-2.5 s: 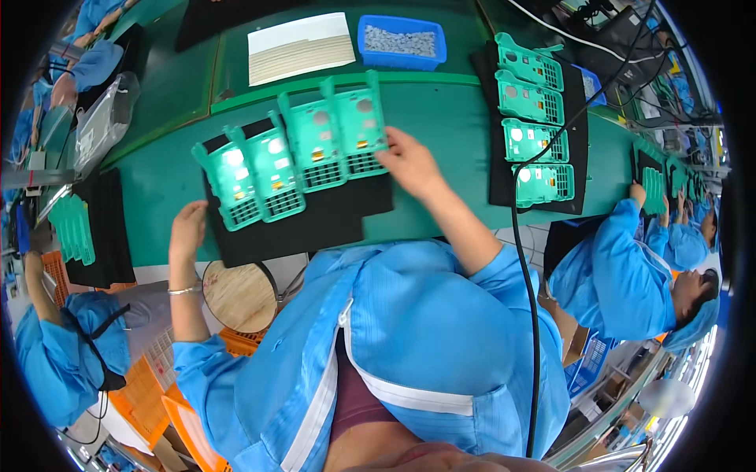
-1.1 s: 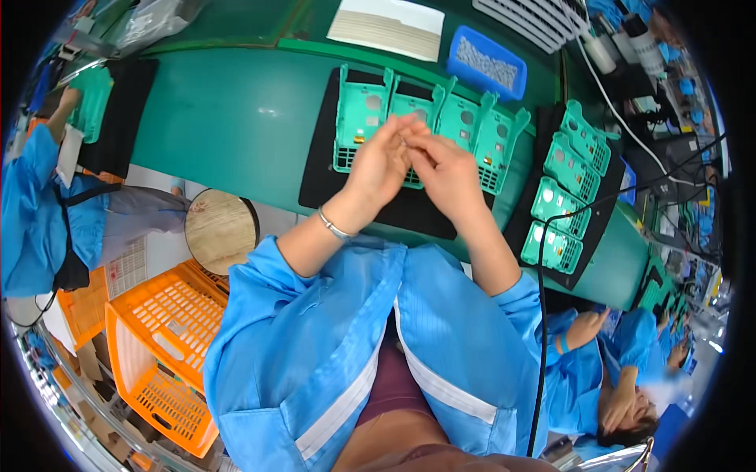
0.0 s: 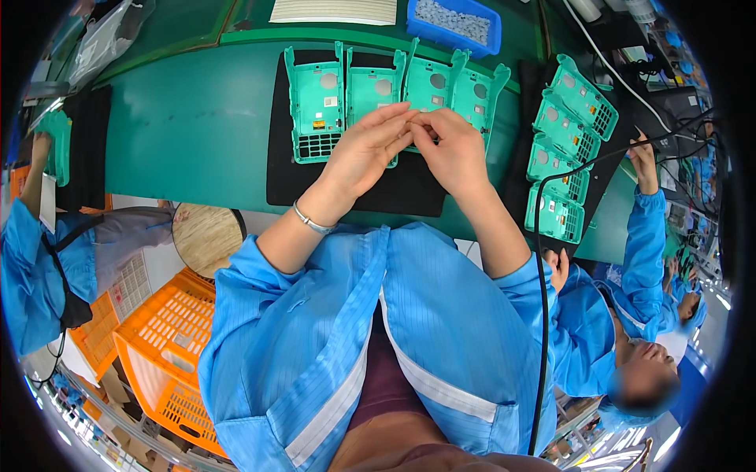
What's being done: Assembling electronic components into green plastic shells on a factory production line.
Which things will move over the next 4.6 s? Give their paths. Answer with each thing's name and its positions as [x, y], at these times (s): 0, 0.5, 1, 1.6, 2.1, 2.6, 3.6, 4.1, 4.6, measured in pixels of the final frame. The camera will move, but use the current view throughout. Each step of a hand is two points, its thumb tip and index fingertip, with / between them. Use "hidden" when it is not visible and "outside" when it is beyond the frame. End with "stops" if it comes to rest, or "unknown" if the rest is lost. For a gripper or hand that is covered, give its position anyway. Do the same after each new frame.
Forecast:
left hand: [390, 111]/[408, 104] [385, 107]/[400, 97] [401, 130]/[417, 125] [393, 115]/[413, 109] [412, 130]/[421, 130] [405, 124]/[413, 124] [367, 130]/[381, 124] [369, 124]/[379, 122] [369, 118]/[378, 117]
right hand: [420, 128]/[419, 122] [403, 135]/[404, 132] [422, 131]/[422, 127] [423, 133]/[420, 128] [429, 139]/[430, 134] [424, 133]/[423, 129] [460, 103]/[461, 104] [460, 104]/[460, 99] [468, 121]/[457, 104]

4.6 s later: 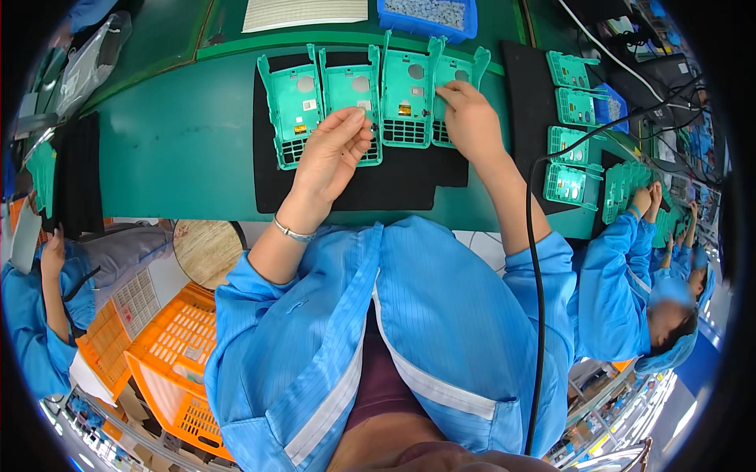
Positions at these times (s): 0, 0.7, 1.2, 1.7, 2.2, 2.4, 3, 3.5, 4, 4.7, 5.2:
left hand: [351, 116]/[360, 114] [352, 118]/[364, 114] [359, 123]/[372, 115] [320, 122]/[331, 119] [304, 124]/[317, 119] [305, 118]/[316, 114] [303, 117]/[312, 112] [313, 119]/[323, 114] [311, 124]/[319, 120] [266, 127]/[275, 120] [261, 131]/[270, 124]
right hand: [454, 108]/[441, 91] [385, 125]/[379, 117] [383, 125]/[383, 122] [401, 85]/[400, 88] [402, 86]/[400, 89] [404, 87]/[401, 88] [405, 99]/[397, 90] [349, 118]/[348, 113] [347, 115]/[349, 115] [351, 107]/[355, 105] [359, 118]/[342, 108]

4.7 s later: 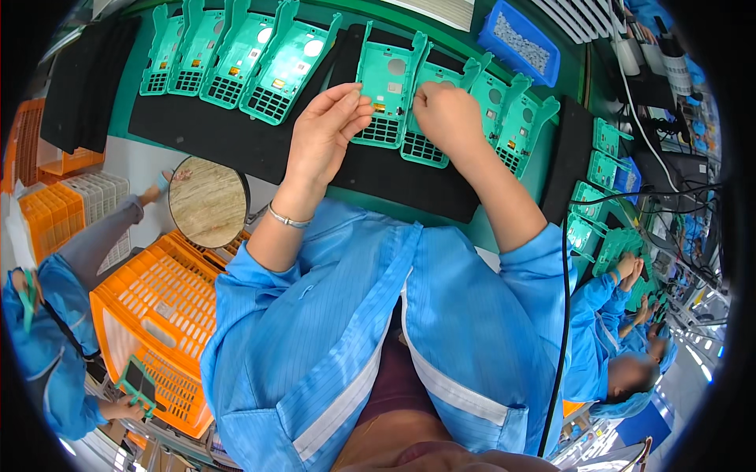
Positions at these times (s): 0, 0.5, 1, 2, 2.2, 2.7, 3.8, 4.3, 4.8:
black foam mat: [419, 163] [419, 163] [419, 163] [419, 163] [419, 163] [419, 163] [456, 180] [492, 178] [524, 169]
green plastic shell: [385, 92] [385, 92] [385, 92] [385, 92] [385, 92] [385, 92] [418, 140] [451, 159] [514, 206]
green plastic shell: [430, 111] [430, 111] [430, 111] [430, 111] [430, 111] [430, 111] [478, 157] [491, 153] [533, 169]
green plastic shell: [487, 106] [487, 106] [487, 106] [487, 106] [487, 106] [487, 106] [528, 151] [524, 136] [543, 127]
green plastic shell: [521, 135] [521, 135] [521, 135] [521, 135] [521, 135] [521, 135] [565, 160] [570, 117] [564, 79]
left hand: [351, 93]/[359, 89] [343, 95]/[352, 92] [350, 108]/[359, 101] [336, 110]/[332, 96] [337, 109]/[334, 96] [337, 113]/[329, 97] [363, 121]/[351, 127] [419, 174]/[399, 174] [475, 253]/[474, 243]
right hand: [425, 105]/[427, 104] [434, 119]/[421, 103] [369, 108]/[369, 106] [375, 82]/[374, 83] [374, 81]/[373, 82] [378, 106]/[369, 88] [547, 171]/[552, 157] [581, 141]/[592, 124] [585, 114]/[593, 95]

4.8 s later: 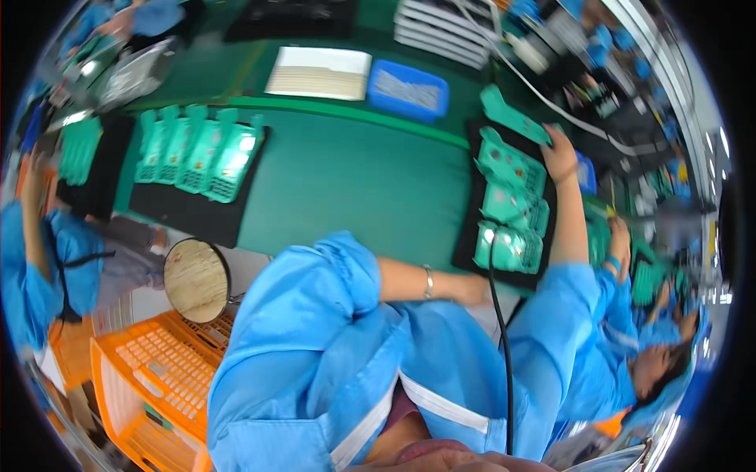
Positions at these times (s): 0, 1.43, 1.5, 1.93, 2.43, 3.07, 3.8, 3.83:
black foam mat: [506, 212] [358, 176] stops
green plastic shell: [508, 248] hidden hidden [380, 223] stops
green plastic shell: [514, 208] hidden hidden [379, 183] stops
green plastic shell: [512, 165] hidden hidden [377, 143] stops
green plastic shell: [514, 118] [253, 102] stops
black foam mat: [195, 186] [241, 192] [250, 192] [270, 215] [241, 213] stops
green plastic shell: [150, 147] [186, 157] [197, 159] [217, 181] [204, 180] stops
green plastic shell: [175, 149] [212, 159] [225, 162] [250, 177] stops
green plastic shell: [202, 153] [250, 162] [264, 166] [294, 177] [274, 175] stops
green plastic shell: [234, 162] [290, 168] [304, 174] [330, 177] [304, 171] stops
left hand: [488, 303]/[483, 297] [160, 189]/[164, 181] [166, 192]/[170, 185] [190, 216]/[199, 210] [203, 175]/[224, 168] [221, 173]/[248, 163] [240, 188]/[252, 179] [238, 187]/[250, 181]
right hand: [539, 140]/[540, 121] [307, 183]/[319, 162] [324, 183]/[335, 165] [350, 181]/[370, 170] [269, 192]/[266, 183] [241, 213]/[240, 208] [316, 171]/[323, 174] [316, 172]/[323, 174]

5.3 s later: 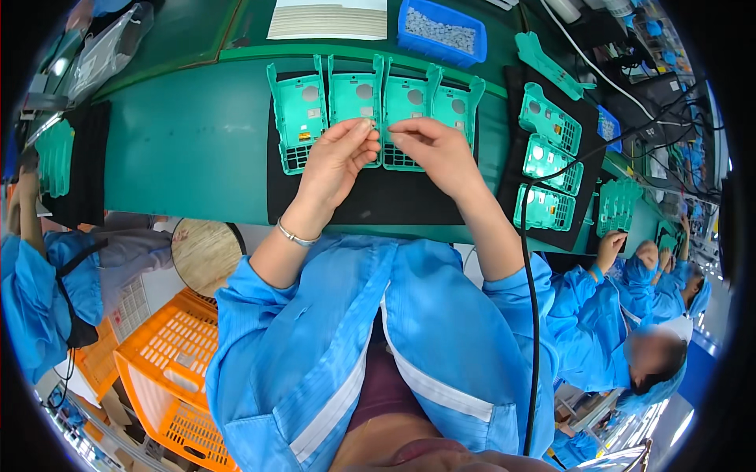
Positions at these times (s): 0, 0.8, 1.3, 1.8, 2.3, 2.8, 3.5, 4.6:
left hand: [360, 124]/[370, 124] [339, 131]/[347, 128] [321, 133]/[329, 128] [235, 171]/[236, 153] outside unknown
right hand: [401, 136]/[397, 129] [397, 116]/[402, 114] [393, 113]/[397, 114] [402, 129]/[392, 112] [442, 57]/[439, 44] [442, 41]/[447, 30] [443, 45]/[451, 36] [426, 45]/[426, 40]

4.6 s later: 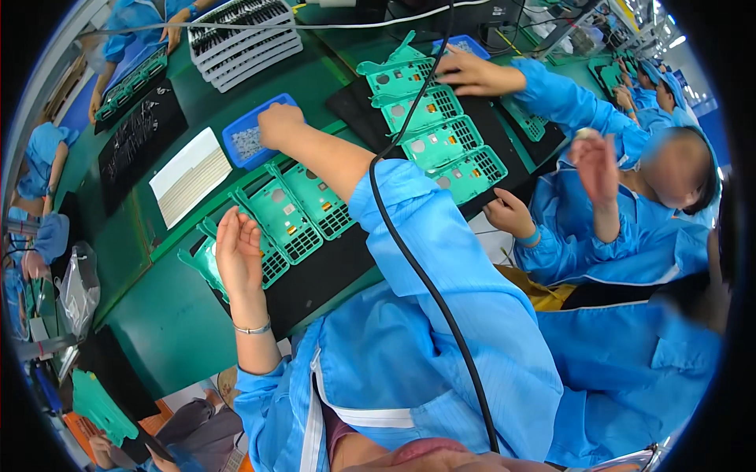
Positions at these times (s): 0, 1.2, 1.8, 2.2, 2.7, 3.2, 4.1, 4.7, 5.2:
handful of small grey parts: hidden hidden hidden [275, 126] [234, 239] [231, 261] [237, 266] stops
left hand: [230, 219]/[235, 208] [224, 226]/[227, 214] [222, 229]/[226, 217] [226, 225]/[230, 213] [211, 235]/[228, 215] [206, 259]/[222, 234] [216, 265]/[225, 242] stops
right hand: [270, 133]/[270, 126] [258, 124]/[257, 122] [277, 124]/[281, 118] [278, 126]/[277, 119] [237, 231]/[228, 227] [239, 259]/[235, 253] [241, 260]/[242, 252] [237, 256]/[235, 252] [240, 263]/[241, 257]

